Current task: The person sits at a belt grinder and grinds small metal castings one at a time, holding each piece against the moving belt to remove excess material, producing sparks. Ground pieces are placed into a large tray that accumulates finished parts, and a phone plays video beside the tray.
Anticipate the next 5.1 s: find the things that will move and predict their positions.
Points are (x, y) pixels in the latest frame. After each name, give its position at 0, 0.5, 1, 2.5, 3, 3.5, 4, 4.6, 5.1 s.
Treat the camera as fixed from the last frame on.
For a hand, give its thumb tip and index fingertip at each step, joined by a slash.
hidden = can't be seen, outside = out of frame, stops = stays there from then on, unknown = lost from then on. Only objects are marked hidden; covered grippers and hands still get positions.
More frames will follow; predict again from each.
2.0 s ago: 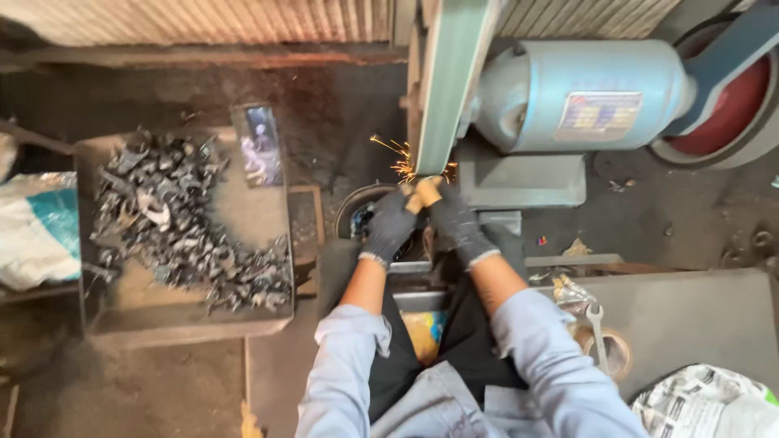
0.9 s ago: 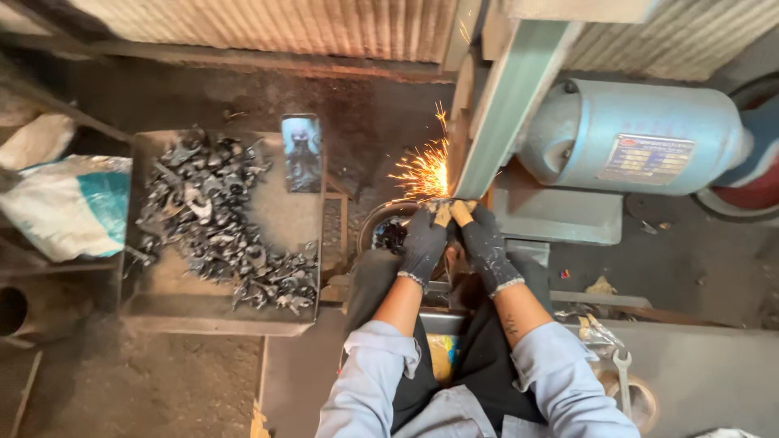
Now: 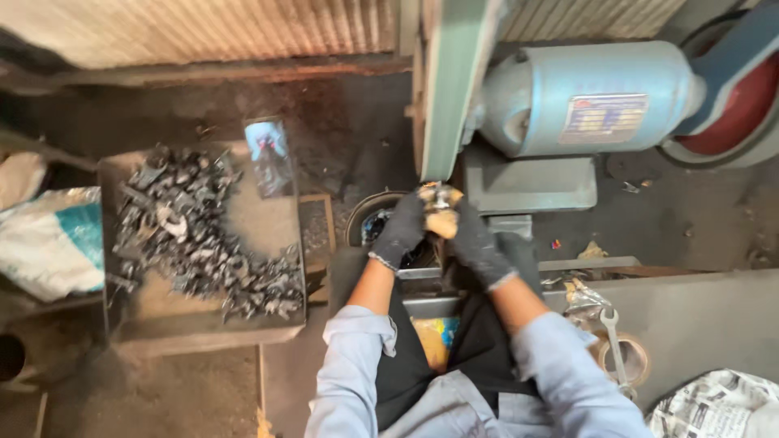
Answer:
small forked metal casting: (437, 197) (445, 218) (445, 209) (456, 185) hidden hidden hidden hidden hidden
small forked metal casting: hidden hidden hidden hidden (279, 266) (432, 244) (427, 197) (462, 183) (429, 191)
left hand: (433, 190)/(448, 191) (437, 247)/(436, 214) (446, 224)/(458, 213) (466, 193)/(467, 191) (294, 267)/(287, 259) (426, 255)/(420, 250) (426, 203)/(432, 201) (463, 193)/(466, 189) (430, 207)/(431, 200)
right hand: (435, 224)/(432, 200) (438, 242)/(438, 227) (441, 234)/(434, 207) (465, 173)/(456, 172) (391, 275)/(389, 246) (438, 259)/(421, 251) (437, 199)/(430, 204) (468, 187)/(473, 171) (433, 196)/(427, 197)

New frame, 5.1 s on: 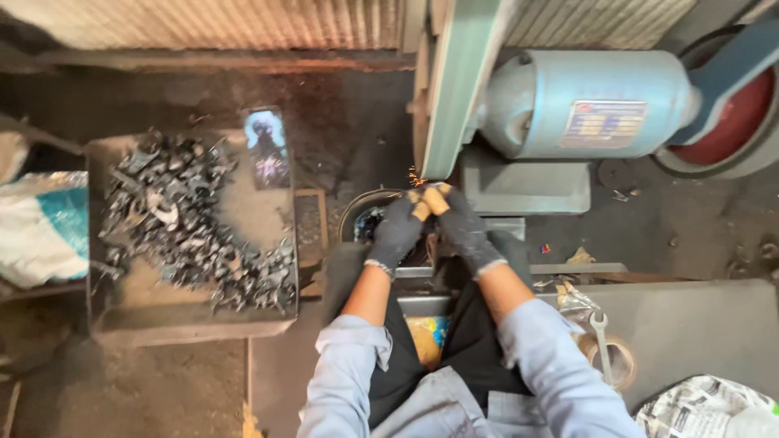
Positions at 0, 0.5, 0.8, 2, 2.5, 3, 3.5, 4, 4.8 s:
small forked metal casting: (426, 190) (432, 191) (433, 199) (446, 205) (444, 210) (449, 224) (437, 201) (431, 192) (469, 191)
left hand: (426, 206)/(427, 199) (432, 204)/(422, 201) (434, 206)/(433, 197) (442, 232)/(452, 212) (440, 236)/(438, 208) (452, 254)/(461, 232) (440, 217)/(448, 197) (434, 213)/(435, 204) (356, 208)/(345, 200)
right hand: (429, 195)/(424, 196) (445, 181)/(430, 189) (447, 199)/(438, 193) (440, 236)/(431, 207) (430, 237)/(440, 204) (455, 260)/(458, 222) (429, 220)/(430, 205) (430, 190)/(423, 189) (460, 201)/(459, 190)

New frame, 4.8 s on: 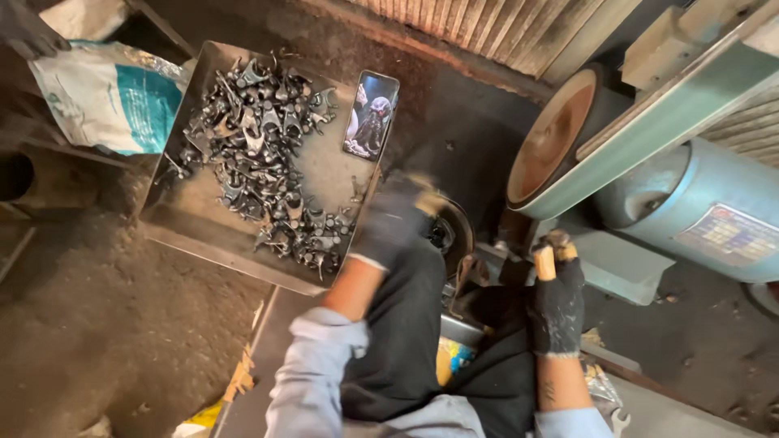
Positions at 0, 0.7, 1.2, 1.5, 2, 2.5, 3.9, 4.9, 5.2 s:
small forked metal casting: hidden (485, 268) (501, 220) (503, 227) (531, 228) (512, 240) (523, 230) (503, 229) (505, 258)
left hand: (429, 209)/(419, 196) (490, 288)/(485, 263) (496, 238)/(476, 231) (496, 235)/(499, 227) (521, 230)/(522, 225) (506, 256)/(505, 241) (519, 232)/(516, 231) (497, 232)/(511, 242) (498, 284)/(504, 240)
right hand: (539, 247)/(539, 235) (503, 260)/(490, 250) (503, 228)/(497, 217) (509, 240)/(500, 238) (539, 234)/(531, 234) (514, 242)/(506, 237) (530, 233)/(520, 236) (494, 240)/(493, 234) (501, 269)/(492, 260)

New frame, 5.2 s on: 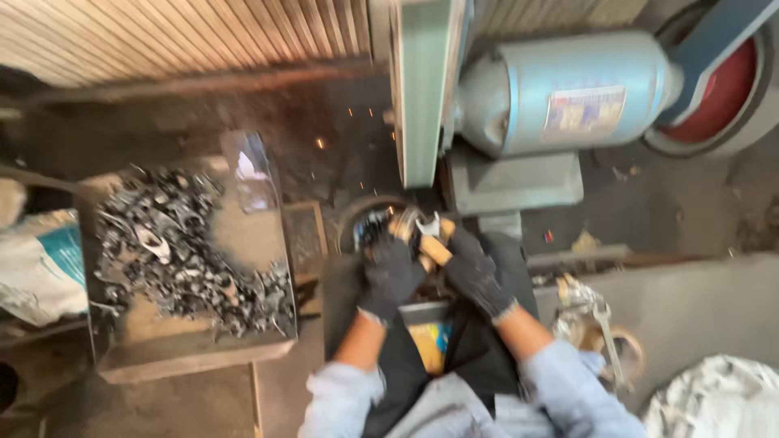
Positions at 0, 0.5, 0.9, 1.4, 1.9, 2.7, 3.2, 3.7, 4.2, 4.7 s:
small forked metal casting: (425, 227) (422, 197) (429, 217) (417, 194) (437, 184) hidden hidden hidden hidden hidden
small forked metal casting: hidden hidden hidden hidden hidden (341, 248) (414, 190) (433, 196) (447, 197) (415, 193)
left hand: (434, 252)/(417, 213) (419, 195)/(437, 195) (429, 244)/(433, 213) (423, 208)/(425, 206) (442, 182)/(453, 183) (336, 270)/(328, 262) (417, 199)/(409, 206) (432, 200)/(432, 198) (445, 214)/(445, 205) (416, 204)/(412, 204)
right hand: (422, 240)/(415, 236) (418, 218)/(412, 196) (423, 227)/(414, 215) (416, 193)/(409, 195) (449, 171)/(441, 177) (390, 263)/(381, 258) (424, 187)/(410, 197) (446, 193)/(441, 191) (450, 200)/(451, 188) (417, 192)/(414, 199)

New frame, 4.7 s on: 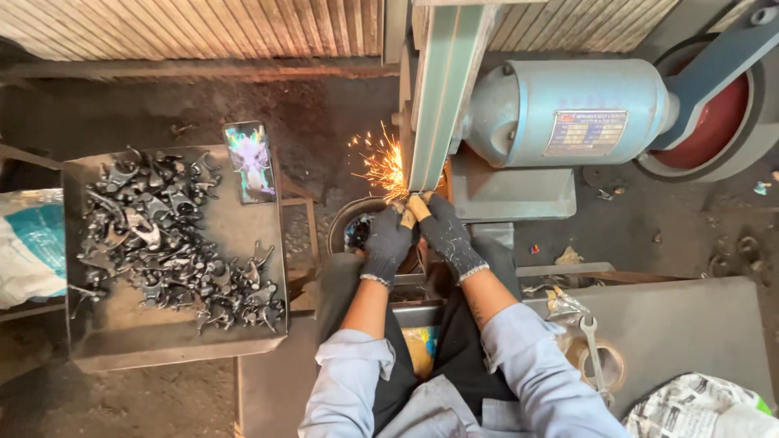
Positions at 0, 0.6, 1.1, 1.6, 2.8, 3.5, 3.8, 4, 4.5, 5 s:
small forked metal casting: (413, 198) (419, 207) (408, 200) (416, 225) (426, 247) (416, 237) (414, 237) (414, 238) (414, 239) (421, 202)
left hand: (413, 209)/(409, 209) (423, 213)/(422, 205) (406, 203)/(405, 200) (423, 245)/(417, 224) (442, 270)/(413, 243) (432, 262)/(417, 235) (433, 262)/(420, 230) (433, 260)/(418, 230) (433, 262)/(421, 233) (419, 206)/(438, 206)
right hand: (416, 197)/(412, 204) (429, 206)/(419, 203) (417, 199)/(411, 201) (419, 236)/(417, 236) (436, 255)/(417, 251) (421, 239)/(411, 251) (418, 236)/(406, 248) (418, 236)/(405, 248) (418, 239)/(411, 253) (417, 229)/(414, 211)

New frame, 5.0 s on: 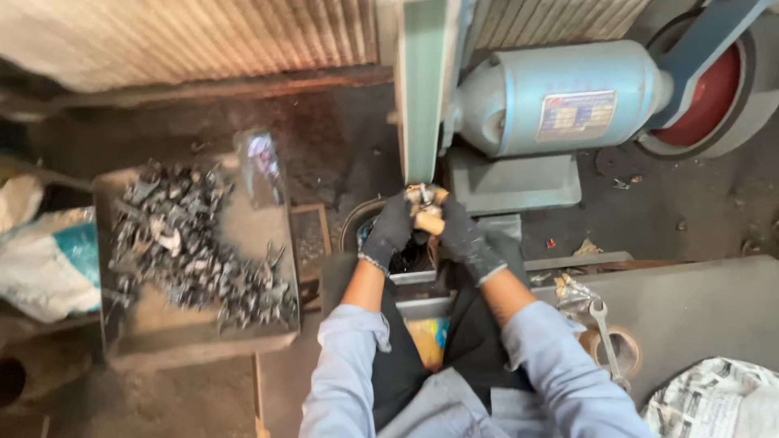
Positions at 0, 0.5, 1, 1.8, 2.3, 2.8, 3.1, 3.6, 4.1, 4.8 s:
small forked metal casting: (422, 197) (424, 214) (422, 199) (410, 226) hidden hidden hidden hidden hidden hidden
small forked metal casting: hidden hidden hidden hidden (414, 240) (408, 201) (433, 197) (442, 199) (414, 196) (431, 203)
left hand: (421, 201)/(440, 200) (429, 252)/(433, 219) (424, 225)/(428, 211) (272, 249)/(267, 232) (410, 254)/(403, 250) (412, 204)/(415, 201) (429, 205)/(428, 201) (442, 214)/(435, 200) (417, 202)/(411, 197) (424, 212)/(427, 203)
right hand: (418, 223)/(416, 206) (421, 234)/(418, 213) (419, 203)/(417, 215) (416, 238)/(414, 225) (414, 243)/(403, 250) (412, 190)/(404, 195) (443, 194)/(436, 202) (443, 206)/(445, 190) (419, 191)/(420, 193) (435, 204)/(430, 200)

